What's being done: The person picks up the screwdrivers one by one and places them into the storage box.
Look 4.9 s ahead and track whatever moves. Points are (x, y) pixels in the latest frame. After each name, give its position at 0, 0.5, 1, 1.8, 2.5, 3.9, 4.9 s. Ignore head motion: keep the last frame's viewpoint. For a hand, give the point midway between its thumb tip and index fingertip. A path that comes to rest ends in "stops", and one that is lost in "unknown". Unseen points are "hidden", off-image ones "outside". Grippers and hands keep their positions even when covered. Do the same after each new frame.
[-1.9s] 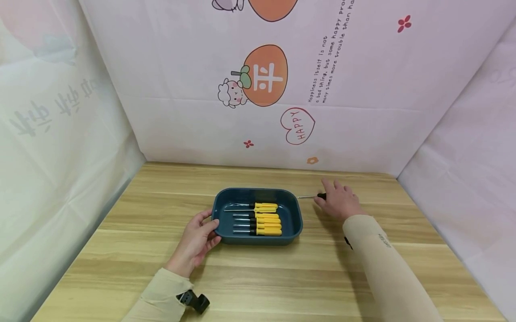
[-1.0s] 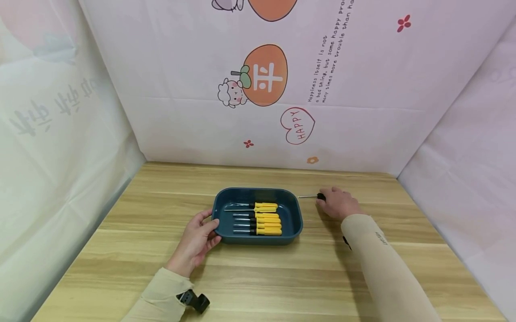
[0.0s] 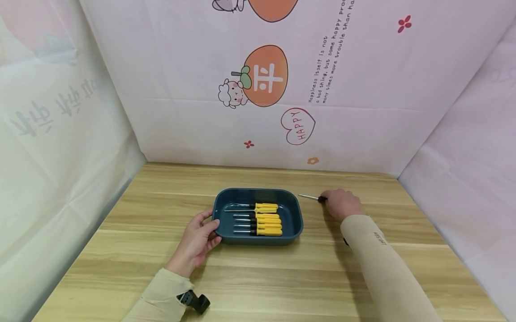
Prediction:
black-handled screwdriver with long shaft: (320, 199) (320, 199) (320, 200) (317, 191) (303, 181) (281, 185) (267, 201)
right hand: (328, 198) (328, 200) (328, 200) (325, 194) (312, 185) (288, 189) (275, 204)

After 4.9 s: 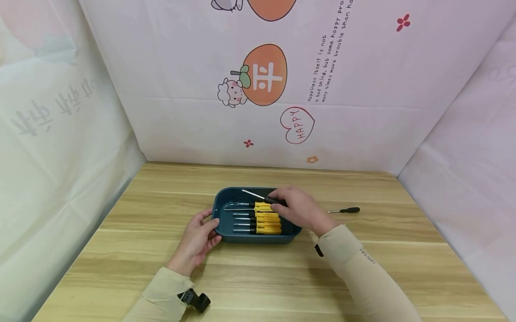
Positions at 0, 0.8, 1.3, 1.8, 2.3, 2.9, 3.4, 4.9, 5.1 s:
black-handled screwdriver with long shaft: (266, 199) (259, 210) (258, 218) (258, 225) (257, 230) (257, 233) stops
right hand: (275, 202) (269, 213) (267, 220) (268, 227) (267, 232) stops

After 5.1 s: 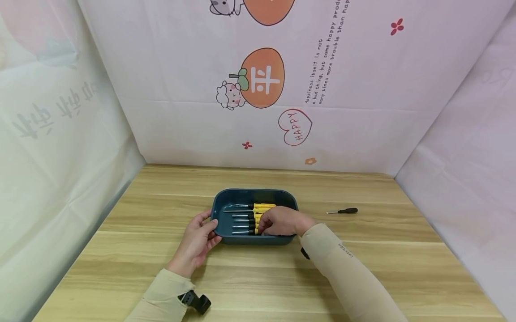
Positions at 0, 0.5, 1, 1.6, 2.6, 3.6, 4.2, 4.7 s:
right hand: (266, 234) (266, 234) (266, 234) (264, 229) (258, 218) (258, 205) (265, 202) (277, 197)

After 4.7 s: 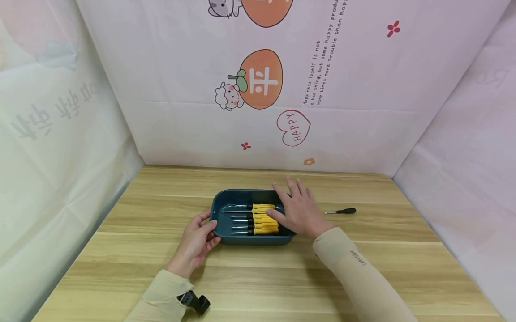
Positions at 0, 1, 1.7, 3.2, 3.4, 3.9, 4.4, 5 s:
right hand: (275, 197) (304, 192) (318, 191) (343, 203) (344, 205) (346, 210) (348, 216) (349, 218)

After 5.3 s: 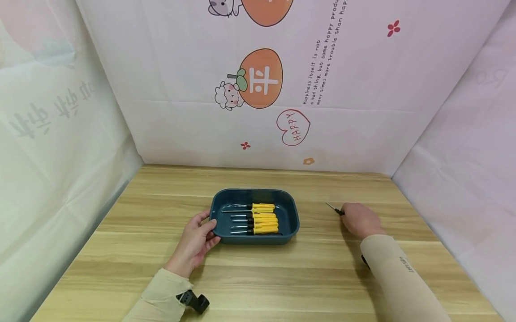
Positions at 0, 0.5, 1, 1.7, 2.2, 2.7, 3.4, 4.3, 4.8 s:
small black-handled screwdriver: (339, 211) (338, 211) (337, 208) (332, 203) (327, 199) (322, 197) (315, 194) (300, 195) (288, 198)
right hand: (349, 217) (349, 217) (346, 213) (340, 208) (335, 203) (330, 201) (323, 198) (307, 199) (296, 201)

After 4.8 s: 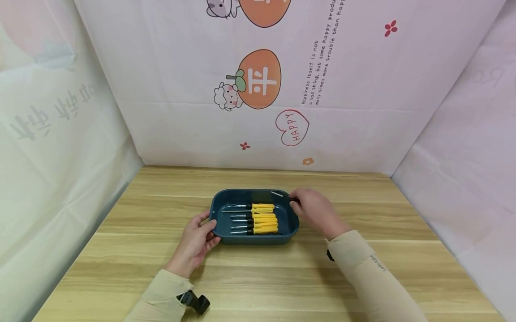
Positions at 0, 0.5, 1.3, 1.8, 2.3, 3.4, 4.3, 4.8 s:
small black-handled screwdriver: (288, 198) (277, 205) (261, 215) (257, 222) (255, 229) (256, 233) hidden hidden
right hand: (296, 201) (284, 207) (270, 217) (265, 223) (263, 229) (264, 232) stops

